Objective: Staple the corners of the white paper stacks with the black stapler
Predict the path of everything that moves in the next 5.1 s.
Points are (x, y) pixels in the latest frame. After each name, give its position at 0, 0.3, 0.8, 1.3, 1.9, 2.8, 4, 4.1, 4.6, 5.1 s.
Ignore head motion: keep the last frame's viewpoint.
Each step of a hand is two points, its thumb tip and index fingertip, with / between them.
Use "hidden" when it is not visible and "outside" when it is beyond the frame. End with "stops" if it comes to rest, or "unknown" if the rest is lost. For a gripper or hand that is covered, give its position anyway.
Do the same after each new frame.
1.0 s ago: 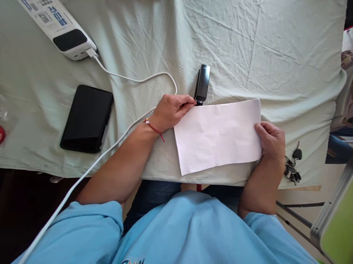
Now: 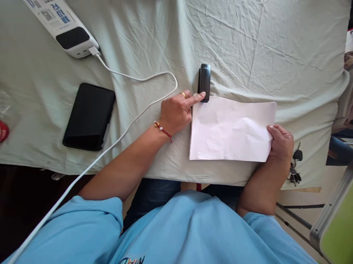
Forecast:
stack of white paper: (232, 131) (232, 133) (232, 127) (228, 113) (234, 100) (247, 89) (240, 97) (238, 100) (218, 128) (213, 141)
left hand: (191, 103)/(203, 94) (185, 102)/(202, 88) (184, 85)/(192, 88) (195, 94)/(184, 102) (199, 100)/(185, 106) (199, 105)/(185, 111) (183, 85)/(192, 90) (179, 84)/(192, 79) (187, 91)/(189, 80) (191, 106)/(185, 110)
right hand: (266, 127)/(265, 127) (262, 129)/(261, 128) (269, 125)/(271, 132) (262, 124)/(261, 124) (263, 119)/(263, 121) (271, 115)/(271, 117) (268, 122)/(271, 123) (267, 124)/(270, 124) (246, 137)/(248, 132) (246, 136)/(245, 137)

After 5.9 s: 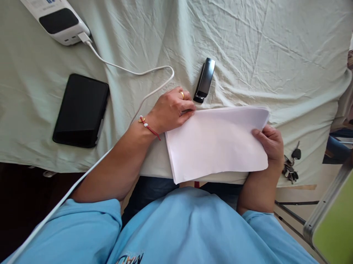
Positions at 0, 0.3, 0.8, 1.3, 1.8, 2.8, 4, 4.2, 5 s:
stack of white paper: (217, 142) (232, 119) (252, 109) (232, 108) (225, 132) (230, 131) (235, 129) (238, 114) (242, 93)
black stapler: (205, 79) (205, 79) (205, 79) (205, 79) (205, 79) (206, 77) (211, 77) stops
left hand: (191, 113)/(191, 116) (198, 101)/(194, 74) (203, 115)/(192, 111) (194, 91)/(189, 100) (190, 101)/(198, 103) (192, 96)/(202, 86) (194, 86)/(193, 80) (202, 100)/(192, 99) (198, 100)/(185, 106)
right hand: (251, 130)/(249, 128) (274, 124)/(276, 125) (258, 132)/(273, 117) (254, 127)/(259, 123) (252, 129)/(252, 132) (263, 125)/(261, 124) (270, 126)/(272, 128) (272, 122)/(273, 123) (271, 117)/(269, 118)

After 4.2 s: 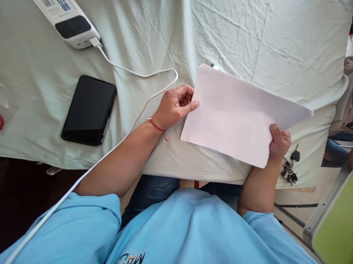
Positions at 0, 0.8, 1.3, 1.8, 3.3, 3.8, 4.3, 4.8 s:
stack of white paper: (238, 116) (242, 96) (247, 92) (251, 88) (252, 92) (225, 130) (226, 124) (227, 133)
left hand: (203, 102)/(194, 100) (200, 102)/(187, 107) (201, 100)/(185, 109) (204, 102)/(188, 111) (196, 107)/(185, 103) (201, 117)/(198, 109) (202, 102)/(196, 100) (191, 106)/(193, 107)
right hand: (271, 124)/(272, 125) (270, 119)/(268, 120) (273, 118)/(273, 120) (276, 118)/(274, 120) (258, 129)/(269, 122) (262, 129)/(263, 129) (250, 132)/(256, 128) (251, 136)/(250, 138)

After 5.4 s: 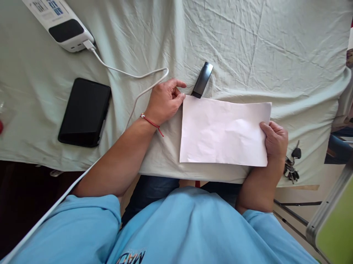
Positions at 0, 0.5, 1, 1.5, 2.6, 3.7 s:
stack of white paper: (226, 132) (227, 131) (229, 140) (228, 118) (234, 98) (246, 90)
black stapler: (202, 80) (202, 80) (201, 71) stops
left hand: (184, 97)/(188, 89) (183, 97)/(198, 91) (187, 93)/(194, 86) (186, 89)/(182, 105) (193, 105)/(184, 107) (194, 107)/(186, 110)
right hand: (259, 123)/(258, 126) (261, 124)/(259, 126) (261, 126)/(259, 126) (265, 118)/(264, 118) (265, 115)/(265, 117) (276, 115)/(274, 115)

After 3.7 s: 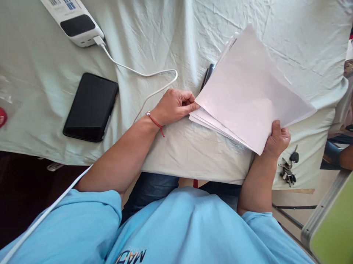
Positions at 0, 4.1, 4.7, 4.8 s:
stack of white paper: (249, 94) (236, 108) (222, 138) (224, 140)
left hand: (198, 107)/(190, 110) (202, 104)/(188, 110) (194, 106)/(196, 110) (193, 110)/(197, 112)
right hand: (277, 119)/(275, 119) (267, 121)/(266, 124) (254, 127)/(252, 128) (257, 126)/(254, 128)

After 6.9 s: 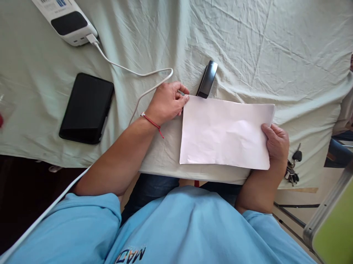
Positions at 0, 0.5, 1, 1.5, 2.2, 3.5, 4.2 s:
black smartphone: (87, 109) (87, 109) (87, 109) (87, 109) (87, 109) (90, 97) (83, 102)
left hand: (190, 100)/(188, 98) (191, 100)/(193, 84) (189, 98)/(204, 84) (190, 100)/(203, 87) (144, 141)/(148, 134) (108, 113)/(67, 89) (101, 124)/(43, 102)
right hand: (261, 124)/(258, 126) (264, 123)/(264, 130) (265, 131)/(265, 137) (263, 133)/(262, 139) (261, 134)/(260, 140) stops

